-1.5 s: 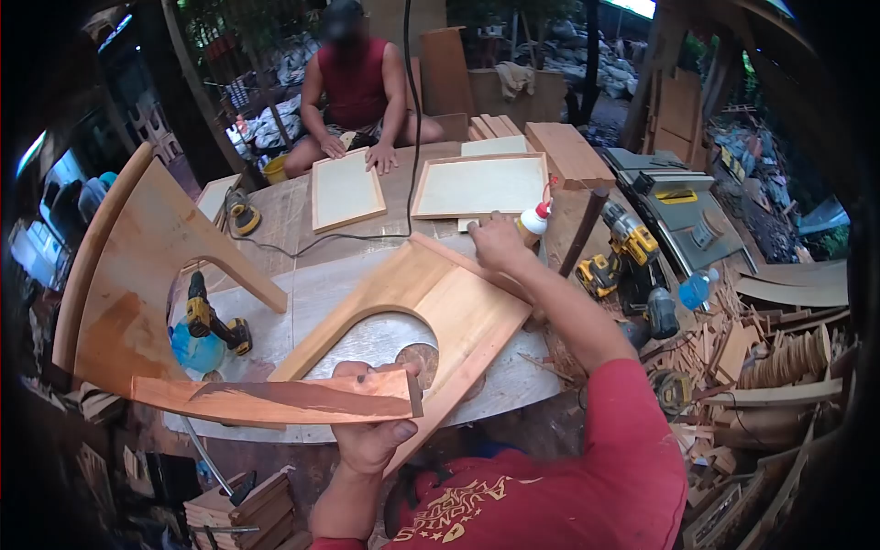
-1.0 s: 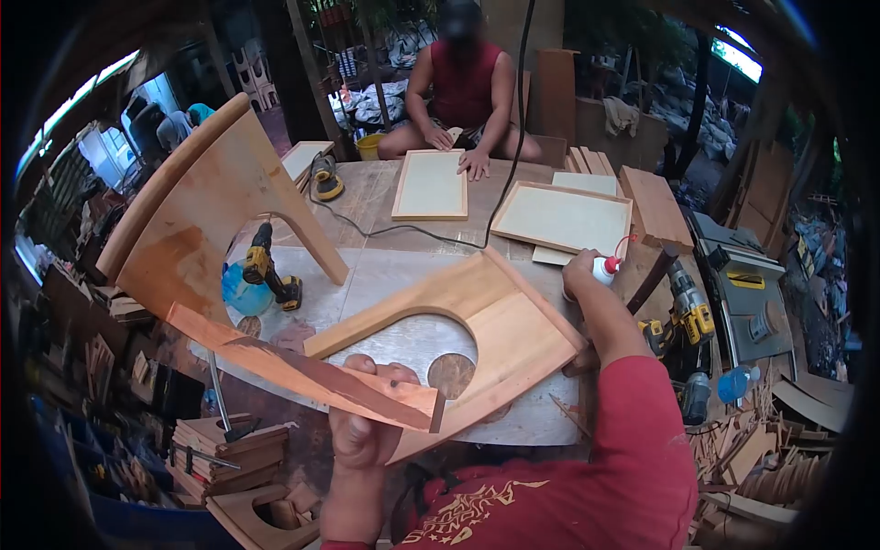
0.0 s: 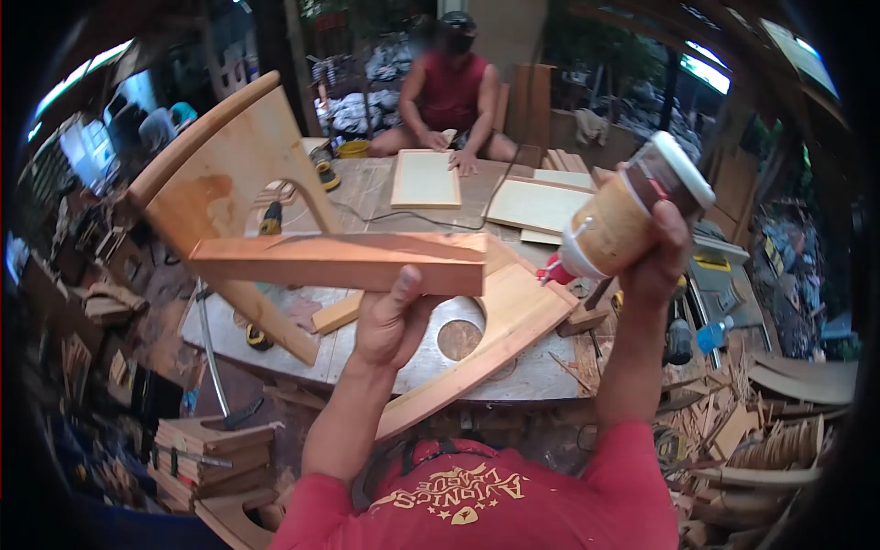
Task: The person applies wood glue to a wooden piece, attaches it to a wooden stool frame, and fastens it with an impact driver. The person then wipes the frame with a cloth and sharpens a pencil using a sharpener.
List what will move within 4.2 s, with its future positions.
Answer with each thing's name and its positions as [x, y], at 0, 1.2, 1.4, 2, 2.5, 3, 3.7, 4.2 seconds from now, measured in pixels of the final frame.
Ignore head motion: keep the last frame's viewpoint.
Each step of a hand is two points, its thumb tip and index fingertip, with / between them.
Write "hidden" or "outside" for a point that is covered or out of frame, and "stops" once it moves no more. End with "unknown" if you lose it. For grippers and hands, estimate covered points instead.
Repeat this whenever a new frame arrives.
wood glue bottle with red cap: [628, 213] [537, 82] [522, 78] [487, 49] [492, 38] [502, 36] [514, 88] [520, 50]
wooden crossbar with attached stool side: [337, 261] [281, 249] [281, 247] [277, 251] [274, 248] [274, 249] [277, 249] [282, 251]
left hand: [407, 267]/[424, 235] [313, 250]/[345, 207] stops
right hand: [665, 207]/[649, 163] [591, 4]/outside outside outside outside outside [531, 37]/outside outside

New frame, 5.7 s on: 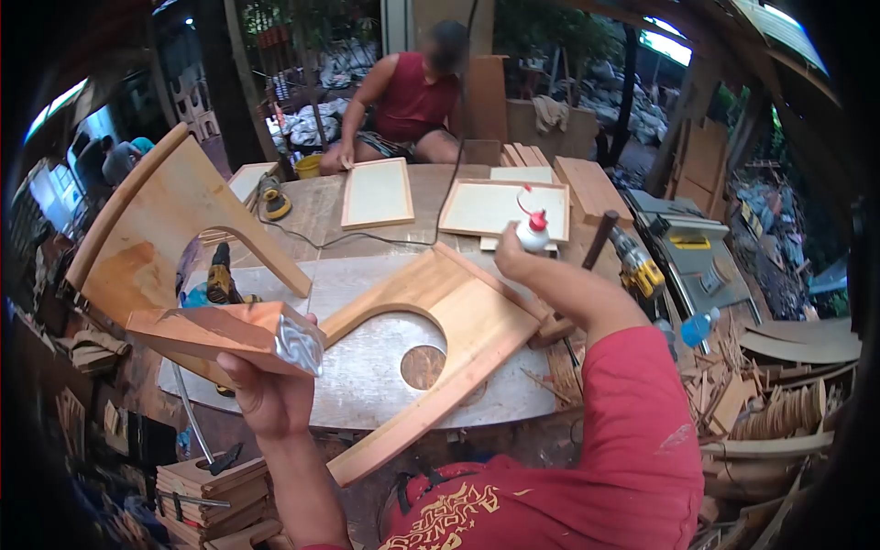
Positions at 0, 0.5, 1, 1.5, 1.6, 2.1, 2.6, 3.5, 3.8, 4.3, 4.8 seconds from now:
wood glue bottle with red cap: [531, 235] [542, 258] [568, 269] [554, 258] [555, 261] [551, 260] [556, 256] [524, 257] [525, 262] stops
wooden crossbar with attached stool side: [220, 335] [232, 340] [233, 341] [238, 337] [244, 338] [235, 343] [226, 337] [235, 341] [233, 343] [230, 343] [225, 344]
arched wooden side panel: [461, 305] [461, 305] [461, 305] [461, 305] [461, 305] [461, 305] [461, 305] [461, 305] [461, 305] [460, 302] [480, 308]
left hand: [212, 369]/[228, 301] [224, 375]/[244, 312] [230, 377]/[246, 308] [229, 374]/[247, 306] [233, 376]/[263, 311] [232, 375]/[252, 310] [218, 368]/[237, 302] [232, 376]/[255, 311] [234, 375]/[256, 311] [237, 381]/[263, 311] [235, 368]/[261, 302]
right hand: [539, 251]/[528, 246] [524, 279]/[523, 272] [530, 274]/[531, 271] [521, 287]/[523, 282] [520, 290]/[521, 283] [515, 291]/[510, 287] [515, 279]/[510, 276] [512, 274]/[531, 256] [522, 279]/[544, 262] [469, 378]/[463, 364] [470, 386]/[462, 367]

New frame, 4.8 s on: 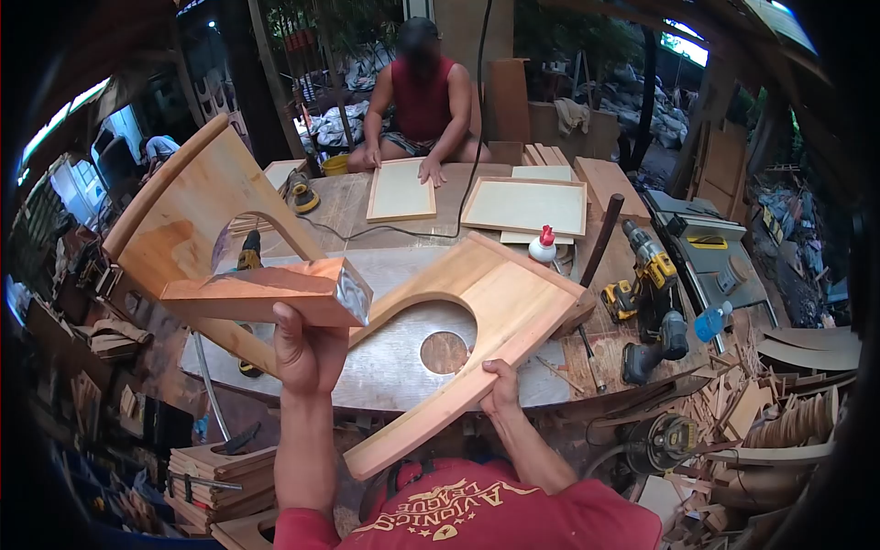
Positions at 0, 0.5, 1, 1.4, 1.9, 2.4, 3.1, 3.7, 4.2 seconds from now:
wooden crossbar with attached stool side: [261, 296] [246, 300] [264, 313] [300, 318] [301, 318] [303, 316] [325, 325] stops
arched wooden side panel: [498, 296] [551, 249] [607, 196] [550, 217] [515, 212] [535, 218] [532, 216] [532, 216] [543, 214]
left hand: [269, 314]/[297, 263] [268, 308]/[302, 256] [314, 325]/[338, 275] [371, 339]/[379, 288] [408, 352]/[394, 289] [411, 347]/[384, 286] [454, 356]/[406, 289] [473, 365]/[396, 285] [475, 362]/[399, 288]
right hand: [486, 366]/[479, 350] [518, 377]/[517, 337] [541, 346]/[571, 297] [499, 333]/[513, 317] [488, 340]/[514, 296] [486, 354]/[506, 320] [481, 348]/[497, 317] [466, 347]/[484, 320] [470, 351]/[480, 329]

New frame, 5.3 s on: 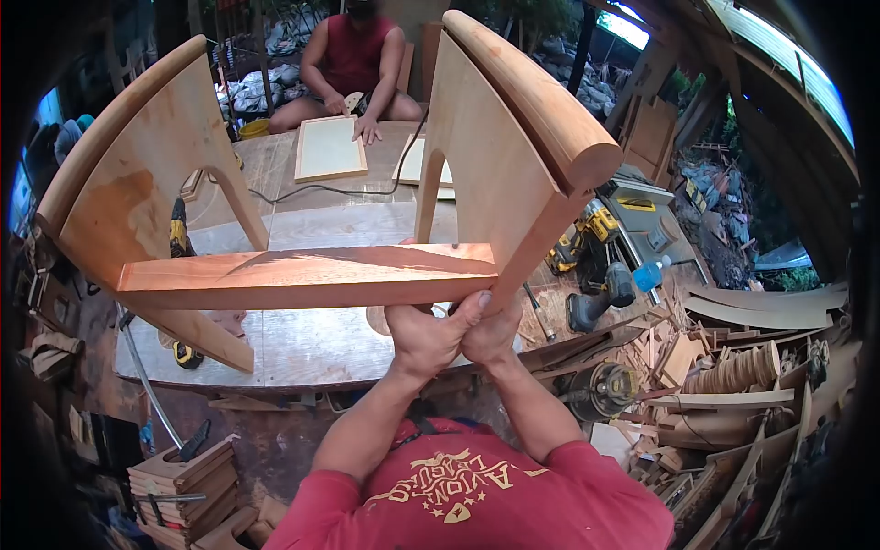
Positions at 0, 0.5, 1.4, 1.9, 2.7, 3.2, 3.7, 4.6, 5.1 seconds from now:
wooden crossbar with attached stool side: [308, 276] [304, 276] [300, 277] [298, 277] [284, 276] [297, 276] [313, 276] [340, 277] [342, 276]
arched wooden side panel: [502, 168] [501, 165] [504, 159] [505, 162] [492, 134] [508, 161] [497, 187] [420, 154] [387, 156]
left hand: [484, 298]/[419, 238] [484, 297]/[446, 248] [488, 303]/[462, 264] [484, 305]/[467, 268] [482, 305]/[461, 262] [490, 301]/[463, 248] [490, 299]/[461, 250] [420, 317]/[405, 271] [410, 329]/[397, 287]
right hand: [462, 292]/[463, 275] [459, 294]/[463, 278] [455, 293]/[462, 281] [456, 297]/[460, 281] [467, 325]/[486, 270] [470, 316]/[487, 268] [475, 319]/[497, 264] [626, 238]/[623, 240] [607, 235]/[605, 236]

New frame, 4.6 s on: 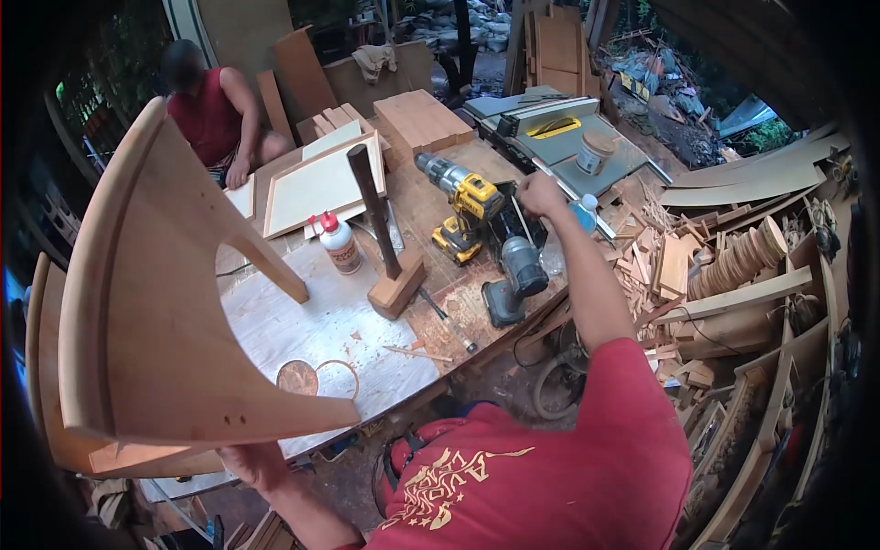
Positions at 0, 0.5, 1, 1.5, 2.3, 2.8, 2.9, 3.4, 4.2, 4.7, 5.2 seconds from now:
wooden crossbar with attached stool side: [149, 452] [144, 456] [139, 460] [145, 455] [146, 455] [146, 456] [145, 456] [145, 459] [159, 430] [159, 431] [152, 445]
arched wooden side panel: [165, 296] [151, 310] [173, 327] [181, 333] [182, 331] [180, 338] [180, 339] [180, 337] [141, 320] [147, 318] [174, 309]
left hand: [224, 451]/[209, 406] [229, 458]/[215, 418] [231, 449]/[205, 398] [227, 449]/[206, 393] [231, 442]/[213, 394] [232, 445]/[213, 391] [232, 445]/[212, 392] [230, 448]/[216, 396] [235, 447]/[220, 407] [237, 443]/[225, 415] [239, 441]/[220, 402]
right hand: [524, 193]/[522, 196] [508, 192]/[508, 193] [502, 177]/[509, 175] [424, 219]/[415, 214] [235, 433]/[224, 427] [250, 423]/[225, 403] [244, 417]/[227, 399] [241, 416]/[235, 397] [232, 426]/[242, 415] [226, 424]/[239, 418] [243, 437]/[236, 402]

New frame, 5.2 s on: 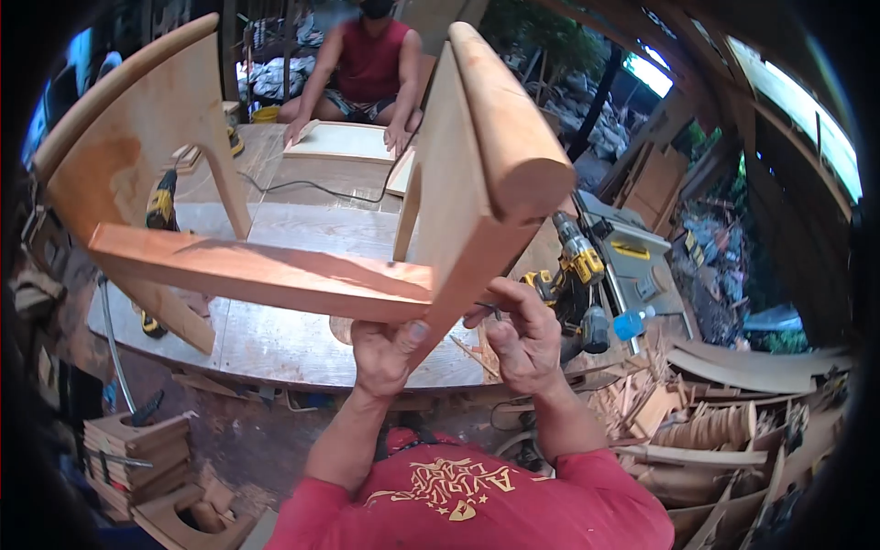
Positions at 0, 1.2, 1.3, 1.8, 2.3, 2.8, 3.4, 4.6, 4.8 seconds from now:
arched wooden side panel: [467, 186] [415, 195] [416, 194] [422, 196] [422, 196] [427, 198] [419, 197] [427, 206] [423, 207]
black screw: [485, 307] [466, 306] [466, 306] [466, 306] [448, 305] [456, 301] [475, 300] [464, 300] [459, 301]
gray cordless impact driver: [588, 333] [623, 377] [604, 388] [577, 352] [568, 349] [576, 335] [581, 332] [592, 325] [590, 326]
left hand: [427, 327]/[416, 284] [403, 333]/[384, 281] [407, 331]/[386, 280] [406, 328]/[391, 278] [408, 329]/[388, 274] [410, 327]/[394, 276] [405, 329]/[386, 278] [411, 327]/[396, 278] [409, 328]/[394, 276]
right hand: [489, 319]/[486, 289] [609, 377]/[616, 357] [578, 387]/[587, 369] [539, 373]/[540, 340] [545, 364]/[532, 336] [549, 361]/[543, 329] [558, 369]/[547, 329] [568, 364]/[560, 328] [560, 366]/[554, 330]

